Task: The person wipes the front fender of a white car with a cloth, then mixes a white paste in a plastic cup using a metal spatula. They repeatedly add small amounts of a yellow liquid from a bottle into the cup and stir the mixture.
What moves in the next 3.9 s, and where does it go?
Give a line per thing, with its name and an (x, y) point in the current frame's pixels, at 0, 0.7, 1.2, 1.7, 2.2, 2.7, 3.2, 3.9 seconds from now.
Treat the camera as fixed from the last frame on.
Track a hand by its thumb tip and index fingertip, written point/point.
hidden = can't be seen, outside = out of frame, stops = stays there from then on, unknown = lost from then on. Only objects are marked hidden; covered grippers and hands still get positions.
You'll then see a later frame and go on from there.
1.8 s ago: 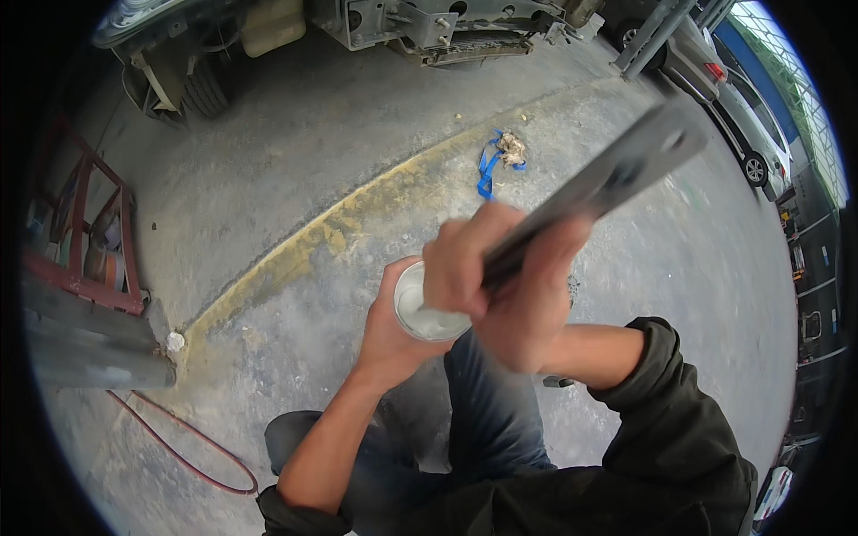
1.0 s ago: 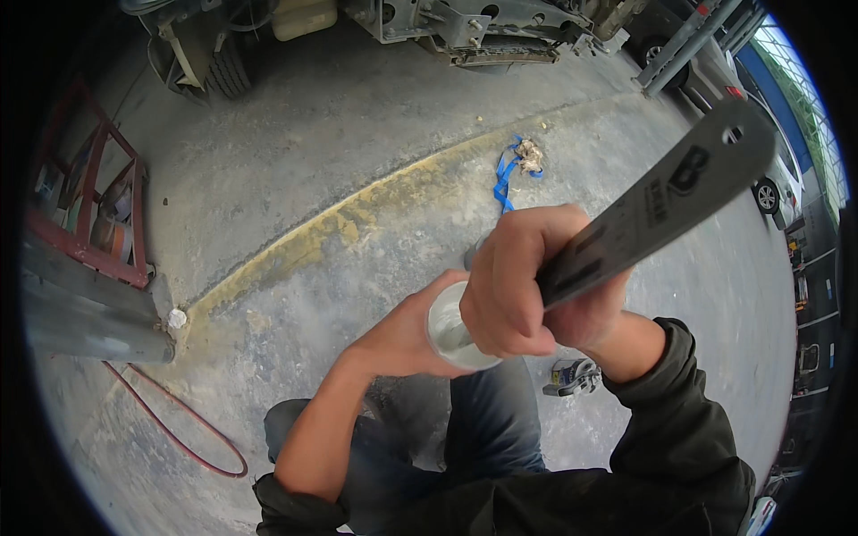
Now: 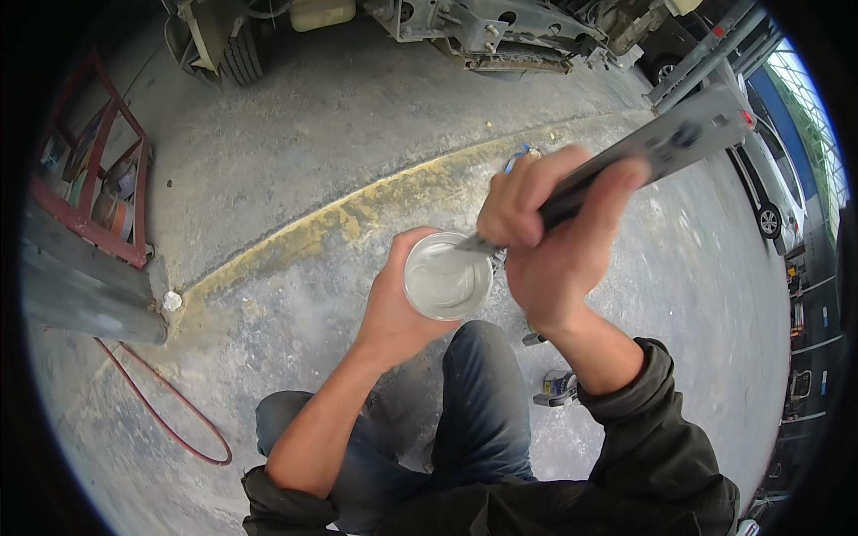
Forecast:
clear plastic cup of white paint: (448, 277) (439, 274) (417, 274) (427, 282) (396, 282) (410, 277) (439, 354) (422, 281)
metal mixing spatula: (597, 181) (549, 183) (532, 156) (581, 160) (476, 194) (569, 159) (526, 170) (555, 151)
left hand: (467, 312)/(436, 236) (468, 312)/(433, 238) (456, 300)/(430, 249) (450, 316)/(431, 253) (437, 299)/(415, 248) (441, 304)/(419, 254) (432, 399)/(453, 301) (450, 312)/(404, 237)
right hand: (657, 175)/(530, 210) (594, 173)/(494, 226) (586, 144)/(468, 249) (514, 137)/(478, 167) (504, 163)/(418, 256) (654, 85)/(540, 195) (633, 77)/(483, 285) (593, 139)/(452, 239)

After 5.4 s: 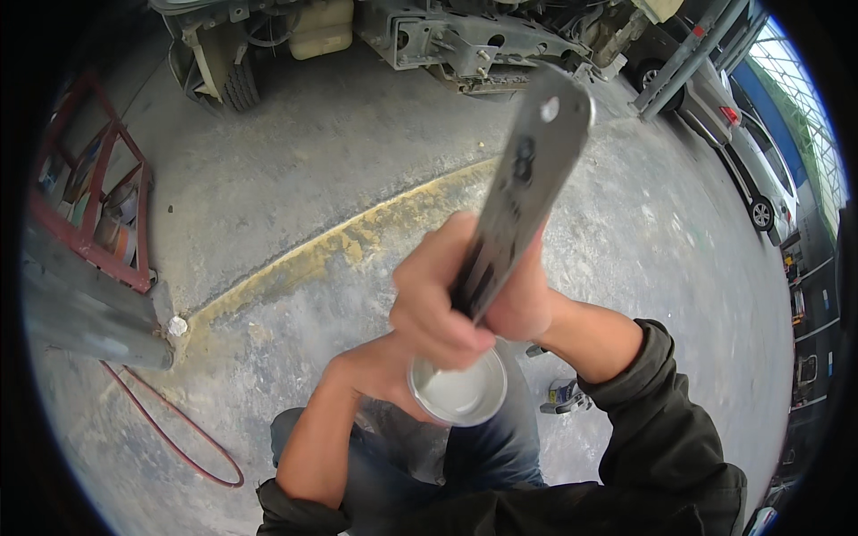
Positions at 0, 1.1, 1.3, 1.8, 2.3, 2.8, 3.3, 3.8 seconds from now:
clear plastic cup of white paint: (457, 383) (420, 287) (421, 272) (330, 55) hidden hidden hidden hidden
metal mixing spatula: (499, 234) (537, 175) (515, 159) hidden hidden hidden hidden hidden
left hand: (443, 410)/(475, 329) (452, 317)/(405, 252) (452, 301)/(407, 235) (455, 83)/(421, 7) unknown
right hand: (567, 150)/(484, 327) (589, 155)/(495, 226) (549, 139)/(470, 215) unknown

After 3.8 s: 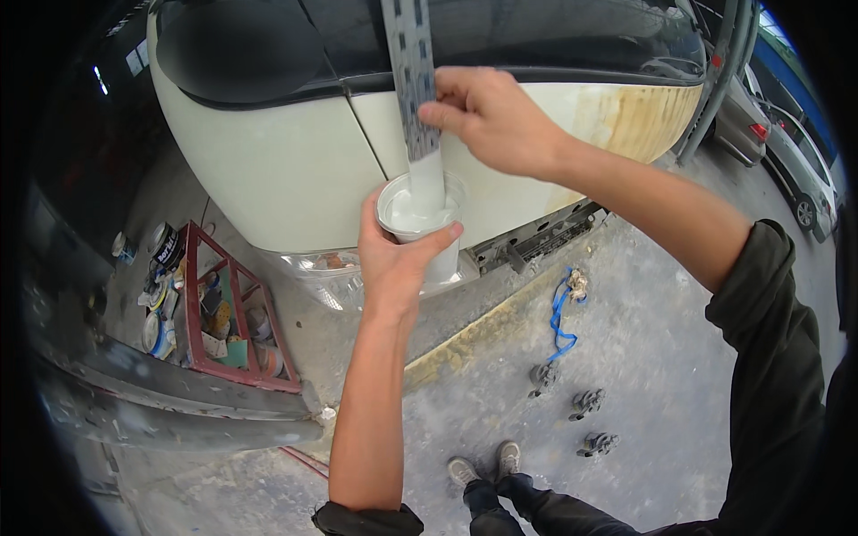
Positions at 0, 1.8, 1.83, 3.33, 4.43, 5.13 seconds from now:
clear plastic cup of white paint: (424, 224) (417, 236) (426, 229) (424, 230) (436, 226) (405, 250)
metal mixing spatula: (417, 94) (376, 95) (384, 87) (405, 86) (407, 100) (345, 62)
left hand: (460, 229)/(407, 183) (462, 231)/(408, 188) (461, 231)/(408, 189) (451, 226)/(403, 189) (472, 235)/(418, 197) (435, 253)/(388, 218)
right hand: (419, 109)/(440, 114) (377, 53)/(397, 65) (375, 52)/(397, 65) (410, 113)/(421, 117) (401, 37)/(418, 60) (368, 77)/(383, 79)

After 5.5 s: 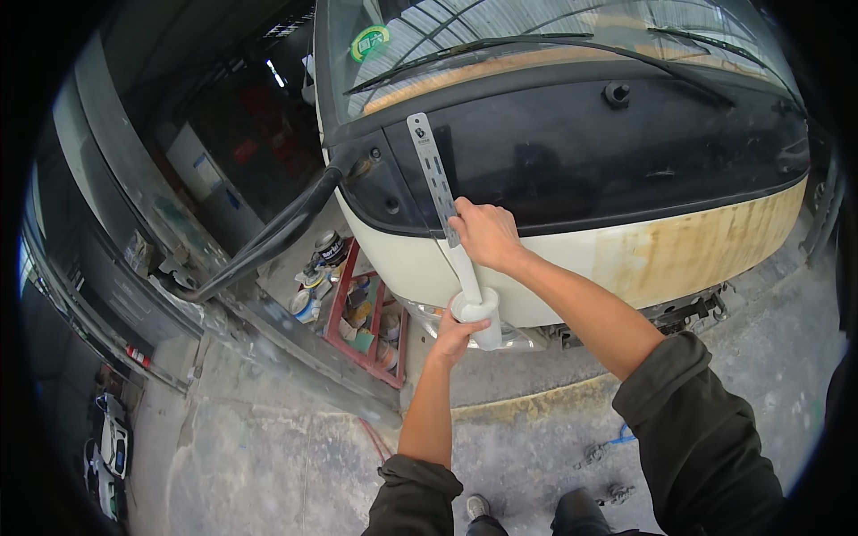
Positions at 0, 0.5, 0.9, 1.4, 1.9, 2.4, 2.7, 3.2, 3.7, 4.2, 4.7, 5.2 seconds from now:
clear plastic cup of white paint: (477, 315) (482, 404) (440, 502) (446, 462) (472, 467) (480, 463) (457, 507) (431, 461) (460, 472) (448, 469) (419, 469) (448, 449)
metal mixing spatula: (444, 208) (494, 369) (295, 469) (388, 459) (406, 505) (441, 498) (341, 492) (384, 452) (394, 461) (334, 458) (292, 406) (359, 467)
left hand: (489, 324)/(473, 291) (492, 433)/(489, 377) (407, 515)/(466, 468) (458, 505)/(457, 443) (492, 503)/(476, 444) (508, 488)/(460, 432) outside/(481, 469) (448, 500)/(448, 438) (481, 496)/(448, 432) (473, 498)/(454, 429) (408, 509)/(441, 441) (478, 481)/(448, 416)
right hand: (453, 219)/(464, 219) (474, 366)/(482, 382) (273, 449)/(311, 497) (390, 433)/(393, 449) (388, 519)/(418, 508) (458, 493)/(446, 491) (308, 512)/(365, 522) (386, 449)/(396, 472) (363, 469)/(389, 478) (303, 467)/(347, 490) (258, 390)/(321, 442) (339, 471)/(377, 463)

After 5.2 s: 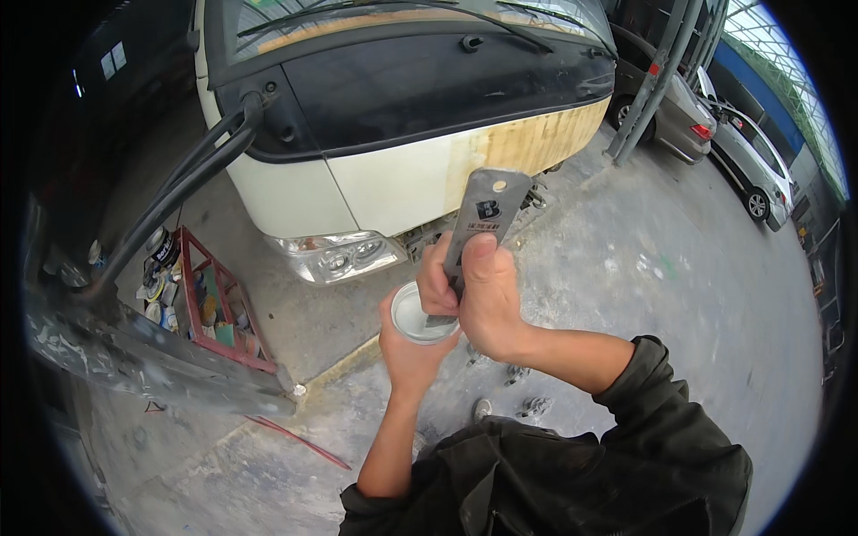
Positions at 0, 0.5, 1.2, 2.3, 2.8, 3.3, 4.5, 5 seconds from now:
clear plastic cup of white paint: (422, 315) (396, 291) (362, 222) stops
metal mixing spatula: (466, 252) (401, 202) (358, 160) (346, 146) (339, 150) (338, 134) (347, 153) (346, 138)
left hand: (462, 324)/(407, 288) (425, 307)/(386, 267) (381, 225)/(357, 206) (377, 227)/(353, 206) (372, 230)/(349, 209) (370, 233)/(348, 213) (374, 222)/(351, 203) (374, 226)/(352, 205)
right hand: (499, 212)/(449, 274) (388, 206)/(384, 216) (353, 156)/(364, 158) (340, 134)/(347, 140) (334, 130)/(342, 137) (332, 135)/(341, 141) (350, 160)/(356, 165) (346, 129)/(352, 138)

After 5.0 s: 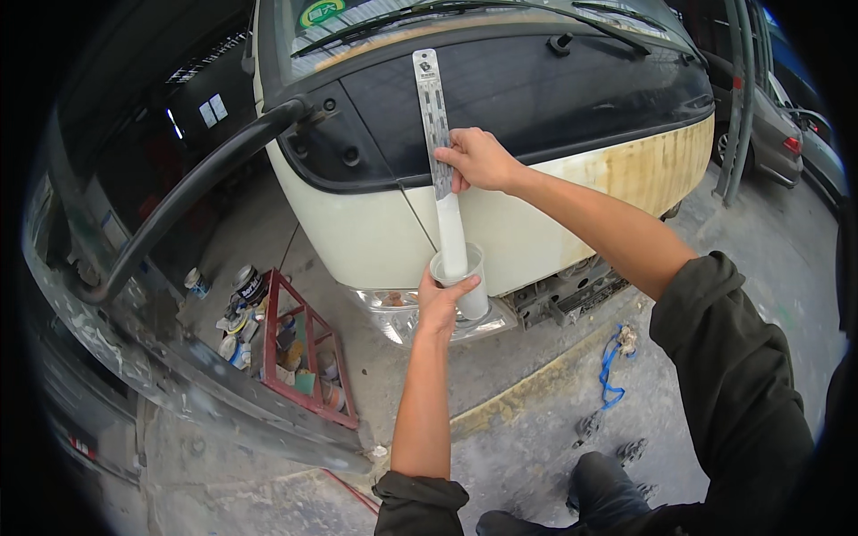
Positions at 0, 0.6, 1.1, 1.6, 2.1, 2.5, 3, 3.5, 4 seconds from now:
clear plastic cup of white paint: (460, 276) (458, 276) (458, 276) (463, 272) (461, 273) (458, 274) (458, 275) (458, 280) (512, 453)
metal mixing spatula: (440, 163) (429, 156) (433, 163) (441, 168) (436, 172) (445, 209) (448, 184) (445, 217) (471, 415)
left hand: (480, 278)/(455, 252) (478, 281)/(455, 252) (478, 281)/(456, 252) (482, 280)/(459, 250) (480, 281)/(457, 251) (479, 280)/(459, 253) (480, 283)/(458, 254) (481, 298)/(457, 263) (523, 469)/(504, 434)
right hand: (437, 151)/(448, 164) (426, 145)/(439, 156) (424, 143)/(439, 155) (428, 137)/(438, 152) (426, 136)/(437, 153) (442, 205)/(455, 212) (442, 151)/(452, 167) (441, 208)/(453, 217) (603, 421)/(601, 426)

